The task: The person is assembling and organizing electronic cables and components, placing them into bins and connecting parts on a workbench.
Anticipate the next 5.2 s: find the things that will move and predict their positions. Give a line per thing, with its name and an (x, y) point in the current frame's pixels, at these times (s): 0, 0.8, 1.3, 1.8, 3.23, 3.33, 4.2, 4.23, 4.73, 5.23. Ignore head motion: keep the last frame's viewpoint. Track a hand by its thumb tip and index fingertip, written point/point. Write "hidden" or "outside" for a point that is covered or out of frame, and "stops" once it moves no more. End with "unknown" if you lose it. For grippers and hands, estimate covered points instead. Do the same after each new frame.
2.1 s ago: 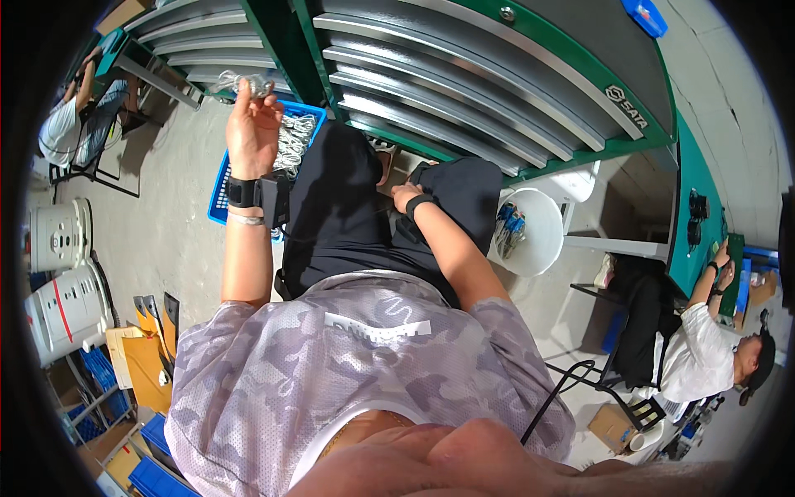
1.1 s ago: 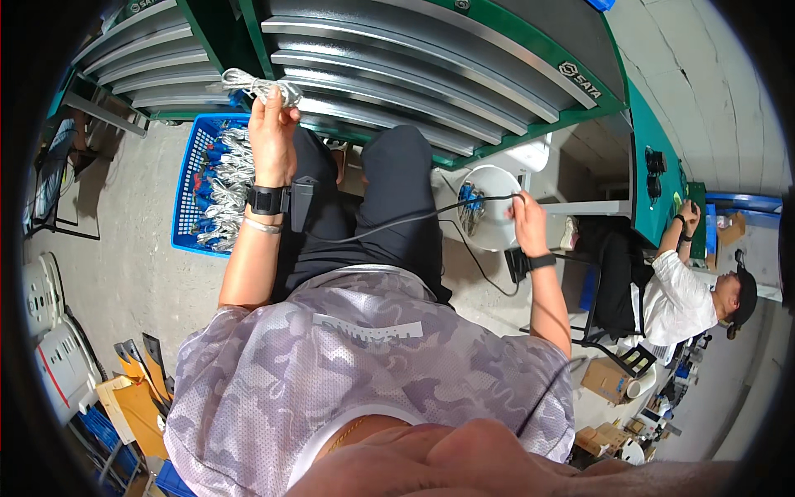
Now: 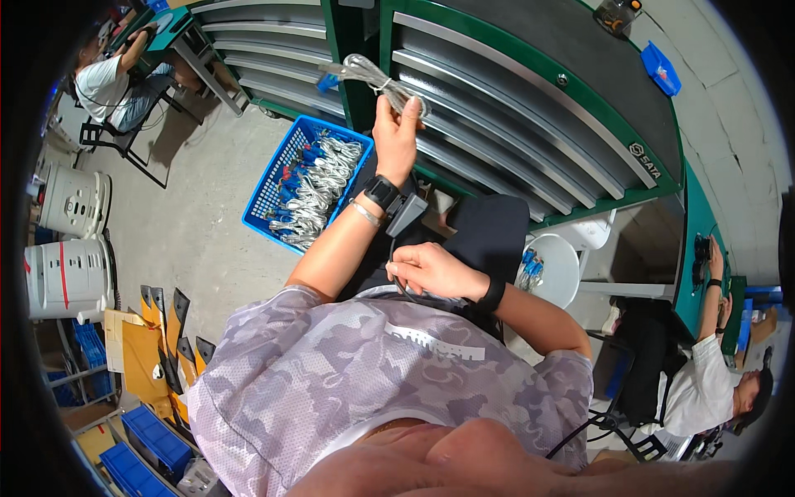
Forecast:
coiled silver cable with blue plug: (385, 84) (404, 94) (403, 109) (425, 100) (484, 149) (496, 156) (569, 128) (569, 125) (620, 63) (622, 34)
left hand: (414, 98)/(408, 105) (434, 113)/(431, 111) (444, 134)/(426, 130) (461, 132)/(444, 123) (492, 188)/(495, 175) (497, 196)/(500, 184) (531, 217)/(521, 220) (534, 207)/(525, 216) (630, 98)/(611, 120) outside/(599, 7)
right hand: (391, 267)/(397, 279) (410, 241)/(401, 249) (422, 224)/(406, 235) (427, 217)/(411, 226) (516, 152)/(493, 152) (533, 146)/(500, 143) (560, 93)/(566, 94) (559, 90)/(566, 90) (616, 16)/(612, 15) (639, 7)/outside

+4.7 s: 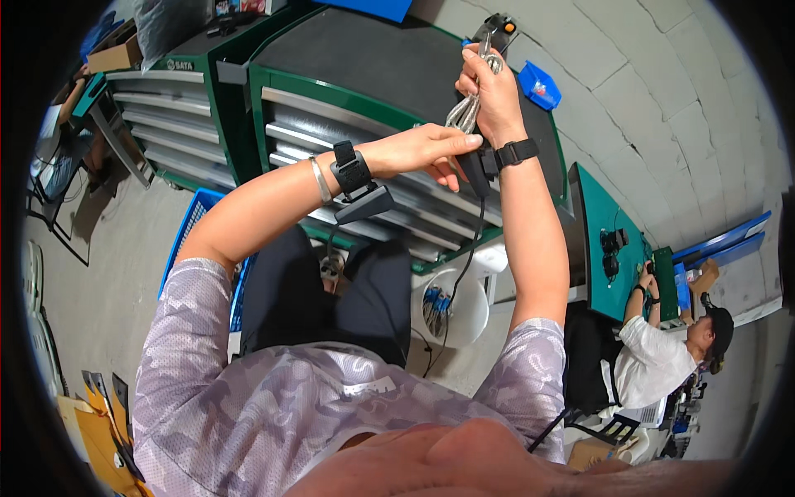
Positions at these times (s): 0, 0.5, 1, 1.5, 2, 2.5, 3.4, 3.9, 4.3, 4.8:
coiled silver cable with blue plug: (472, 99) (486, 65) (478, 68) (480, 70) (477, 69) (477, 71) (479, 74) (490, 57) (490, 78) (489, 62)
left hand: (477, 136)/(464, 160) (462, 15)/(464, 42) (464, 25)/(460, 48) (463, 21)/(471, 40) (464, 25)/(461, 45) (458, 20)/(462, 43) (460, 20)/(463, 41) (451, 8)/(457, 31) (456, 9)/(459, 31) (461, 20)/(463, 34)
right hand: (466, 52)/(463, 51) (504, 32)/(475, 27) (492, 38)/(464, 37) (496, 34)/(465, 48) (492, 37)/(462, 44) (492, 41)/(464, 37) (491, 44)/(466, 40) (480, 48)/(481, 42) (483, 50)/(477, 48) (477, 55)/(481, 50)

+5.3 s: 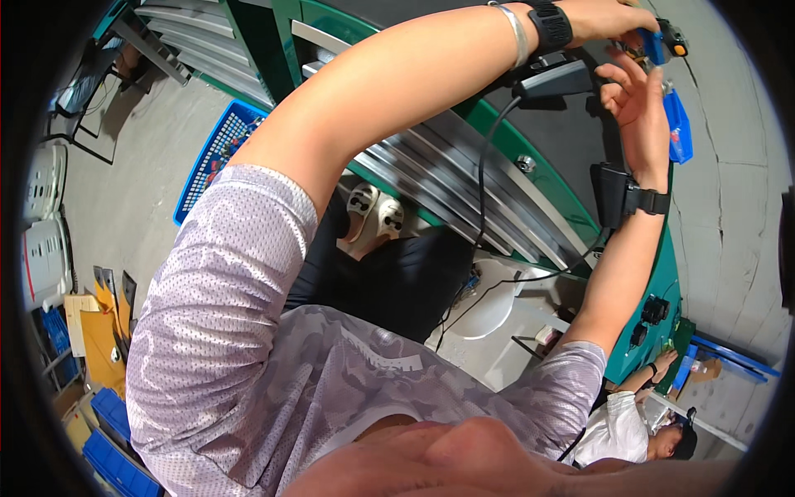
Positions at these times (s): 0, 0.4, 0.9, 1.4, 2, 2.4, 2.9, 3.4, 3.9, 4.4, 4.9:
coiled silver cable with blue plug: (658, 68) (681, 120) (681, 136) (681, 128) (682, 128) (677, 112) (683, 112) (682, 109) (692, 136) (697, 141) (688, 130)
small green terminal adapter board: (639, 45) (645, 62) (614, 51) (621, 71) (634, 75) (648, 75) (658, 79) (657, 78) (656, 77) (645, 74) (646, 76)
left hand: (652, 24)/(650, 32) (646, 78)/(661, 69) (622, 77)/(622, 51) (627, 93)/(621, 66) (631, 99)/(624, 74) (648, 91)/(654, 81) (659, 98)/(675, 90) (656, 94)/(670, 87) (653, 93)/(667, 81) (639, 85)/(653, 71) (641, 86)/(652, 70)
right hand: (661, 70)/(611, 52) (678, 81)/(651, 59) (663, 73)/(636, 56) (657, 76)/(641, 77) (668, 89)/(656, 89) (691, 102)/(676, 96) (699, 107)/(681, 94) (699, 104)/(673, 90) (699, 105)/(671, 87) (685, 95)/(664, 89) (685, 95)/(662, 88)

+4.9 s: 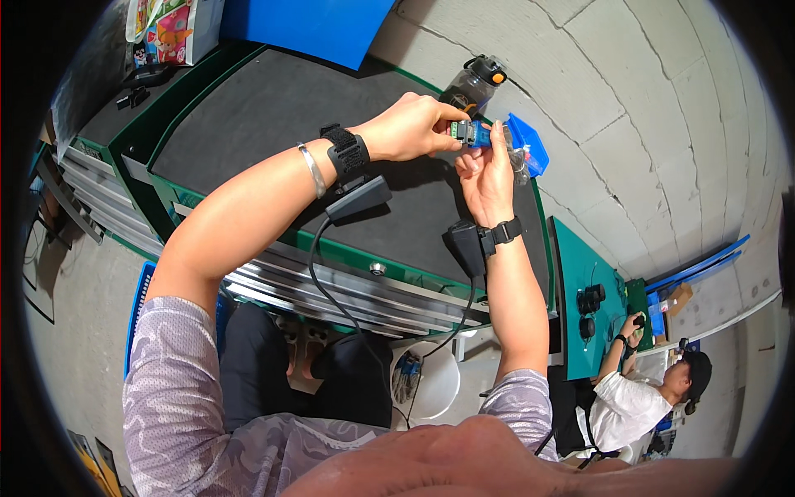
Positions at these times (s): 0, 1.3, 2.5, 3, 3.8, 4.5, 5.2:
coiled silver cable with blue plug: (515, 152) (517, 157) (513, 170) (513, 176) (518, 174) (491, 126) (484, 137)
small green terminal adapter board: (460, 130) (453, 134) (458, 134) (429, 115) (437, 146) (422, 208) hidden
left hand: (457, 143)/(465, 120) (450, 148)/(456, 124) (462, 153)/(477, 120) (443, 93)/(435, 118) (453, 127)/(440, 146) (460, 132)/(461, 122) (451, 125)/(460, 107)
right hand: (502, 122)/(479, 131) (494, 124)/(477, 139) (490, 125)/(472, 136) (487, 122)/(459, 111) (479, 127)/(462, 121) (424, 148)/(425, 162) (494, 122)/(456, 129)

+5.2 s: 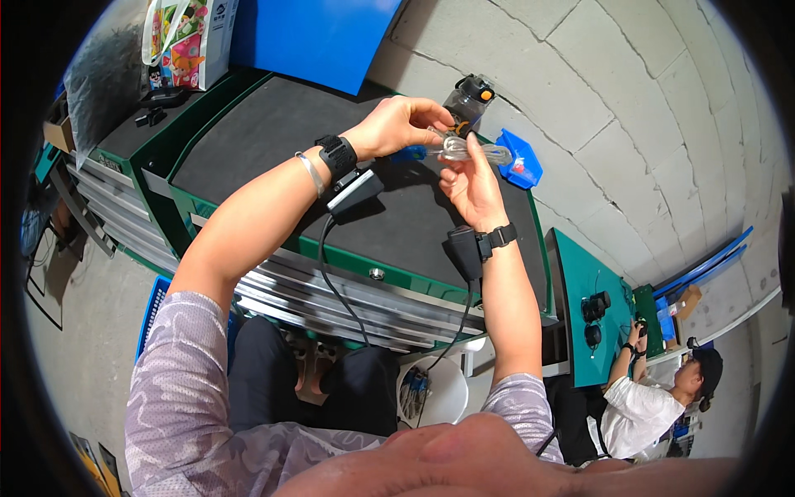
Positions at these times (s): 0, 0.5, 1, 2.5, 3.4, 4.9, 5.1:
coiled silver cable with blue plug: (472, 150) (490, 151) (487, 152) (488, 152) (483, 131) (469, 156) (468, 153)
small green terminal adapter board: hidden hidden hidden (389, 195) (406, 207) hidden hidden
left hand: (441, 141)/(449, 125) (443, 113)/(440, 119) (441, 130)/(441, 121) (445, 114)/(436, 145) (454, 140)/(450, 141) (461, 167)/(471, 147) (451, 174)/(468, 149)
right hand: (481, 136)/(447, 145) (468, 143)/(462, 136) (476, 137)/(463, 132) (471, 139)/(462, 145) (473, 135)/(464, 131) (481, 152)/(501, 131) (477, 152)/(490, 140)

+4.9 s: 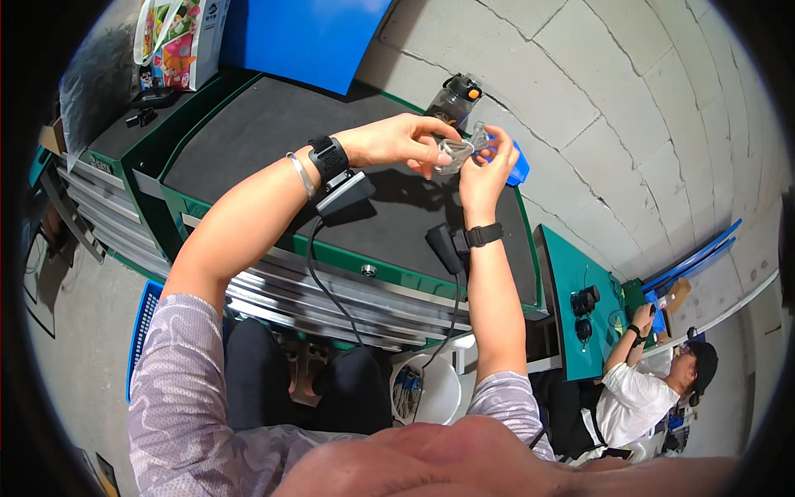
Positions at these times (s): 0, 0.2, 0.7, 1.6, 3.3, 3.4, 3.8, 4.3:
coiled silver cable with blue plug: (457, 153) (456, 150) (460, 147) (490, 413) (407, 394) (407, 394) (407, 394) hidden
left hand: (450, 163)/(459, 144) (440, 171)/(456, 146) (432, 116)/(426, 140) (384, 137)/(388, 140) unknown
right hand: (469, 149)/(488, 128) (465, 150)/(478, 138) (470, 138)/(467, 118) (487, 417)/(487, 397) (429, 417)/(430, 414) (447, 412)/(444, 411) (510, 363)/(507, 357) (466, 271)/(462, 249)

